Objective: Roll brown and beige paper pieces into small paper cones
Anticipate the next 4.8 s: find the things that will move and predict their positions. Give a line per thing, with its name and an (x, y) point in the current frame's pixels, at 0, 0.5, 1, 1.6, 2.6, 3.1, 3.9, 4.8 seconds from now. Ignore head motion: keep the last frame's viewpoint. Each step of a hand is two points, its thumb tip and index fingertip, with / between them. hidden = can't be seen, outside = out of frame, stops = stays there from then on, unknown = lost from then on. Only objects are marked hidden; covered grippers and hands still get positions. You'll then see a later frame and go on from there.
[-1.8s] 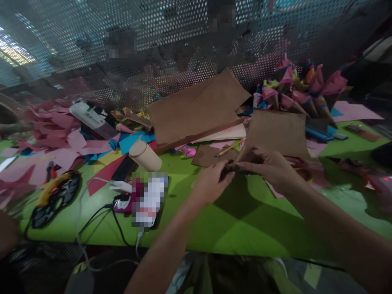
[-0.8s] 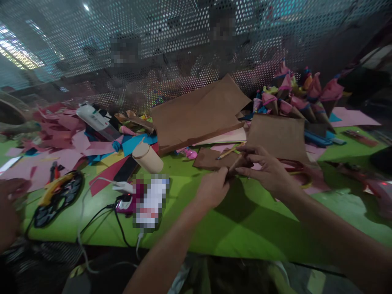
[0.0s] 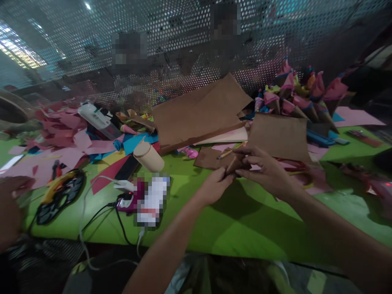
right hand: (235, 169)/(237, 173) (236, 169)/(238, 173) (237, 168)/(237, 169) (235, 174)/(230, 174) (238, 164)/(237, 159) (241, 161)/(238, 157) (240, 162)/(236, 159) (239, 160)/(240, 164)

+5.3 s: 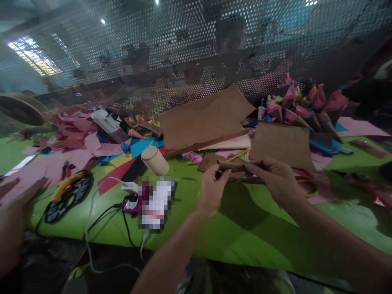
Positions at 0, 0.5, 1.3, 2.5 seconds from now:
scissors with yellow and red handles: (303, 181) (303, 181) (303, 181) (269, 181)
right hand: (244, 165)/(245, 168) (245, 163)/(246, 168) (235, 179)/(230, 170) (254, 169)/(248, 166)

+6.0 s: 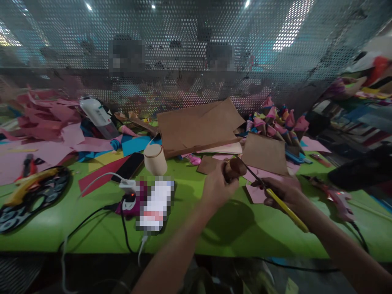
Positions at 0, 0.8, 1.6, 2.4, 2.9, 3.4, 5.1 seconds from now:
small rolled brown paper cone: (235, 169) (238, 171) (239, 177) (239, 178) (240, 180) (241, 181) (236, 171)
scissors with yellow and red handles: (271, 193) (278, 194) (284, 196) (279, 197) (279, 197) (281, 198) (274, 193)
left hand: (234, 179)/(232, 171) (237, 183)/(238, 169) (233, 190)/(240, 177) (235, 191)/(241, 178) (236, 193)/(242, 181) (237, 195)/(242, 183) (241, 182)/(237, 167)
right hand: (257, 199)/(251, 186) (264, 202)/(261, 189) (273, 206)/(269, 191) (274, 210)/(267, 190) (276, 211)/(267, 189) (277, 210)/(268, 189) (280, 188)/(270, 184)

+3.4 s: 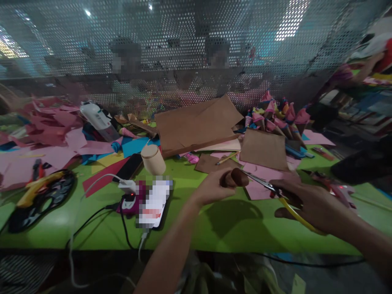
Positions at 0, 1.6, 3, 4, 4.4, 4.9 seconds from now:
small rolled brown paper cone: (237, 178) (232, 169) (231, 167) (225, 168) (227, 174) (230, 166)
scissors with yellow and red handles: (279, 194) (272, 189) (281, 187) stops
left hand: (233, 192)/(238, 180) (237, 179)/(234, 165) (235, 178)/(232, 162) (231, 176)/(226, 167) (233, 184)/(231, 172) (233, 170)/(233, 167)
right hand: (274, 206)/(265, 185) (278, 184)/(268, 180) (232, 173)/(229, 173) (232, 173)/(223, 170) (230, 178)/(225, 180) (232, 173)/(228, 174)

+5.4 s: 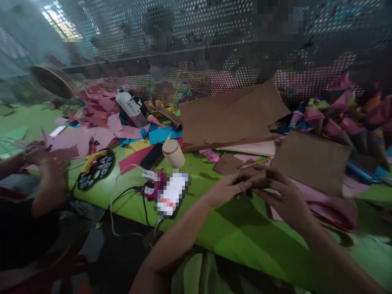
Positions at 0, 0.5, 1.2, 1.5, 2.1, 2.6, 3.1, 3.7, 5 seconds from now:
small rolled brown paper cone: (252, 180) (228, 156) (215, 151) (209, 161) (205, 165) hidden hidden hidden hidden
stack of large brown paper sheets: (230, 118) (230, 118) (230, 118) (230, 118) (230, 118) (228, 119) (216, 108) (209, 113) (205, 114)
left hand: (257, 183)/(259, 177) (228, 158)/(229, 158) (213, 155)/(212, 153) (204, 164)/(203, 160) (203, 171)/(200, 161) (238, 150)/(238, 143) (209, 125)/(210, 127) (231, 137)/(231, 128) (220, 136)/(217, 133)

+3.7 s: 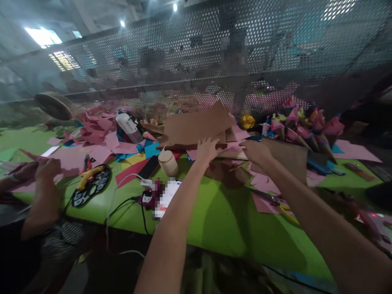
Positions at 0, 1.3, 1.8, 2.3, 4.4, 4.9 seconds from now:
beige paper sheet: (233, 154) (235, 153) (227, 153) (227, 152) (227, 203) (249, 248)
left hand: (218, 147)/(218, 139) (209, 146)/(207, 144) (217, 155)/(212, 140) (210, 150)/(208, 141) unknown
right hand: (244, 149)/(238, 147) (246, 137)/(245, 138) (240, 155)/(239, 155) (241, 150)/(241, 152) (261, 196)/(267, 172) (272, 240)/(254, 229)

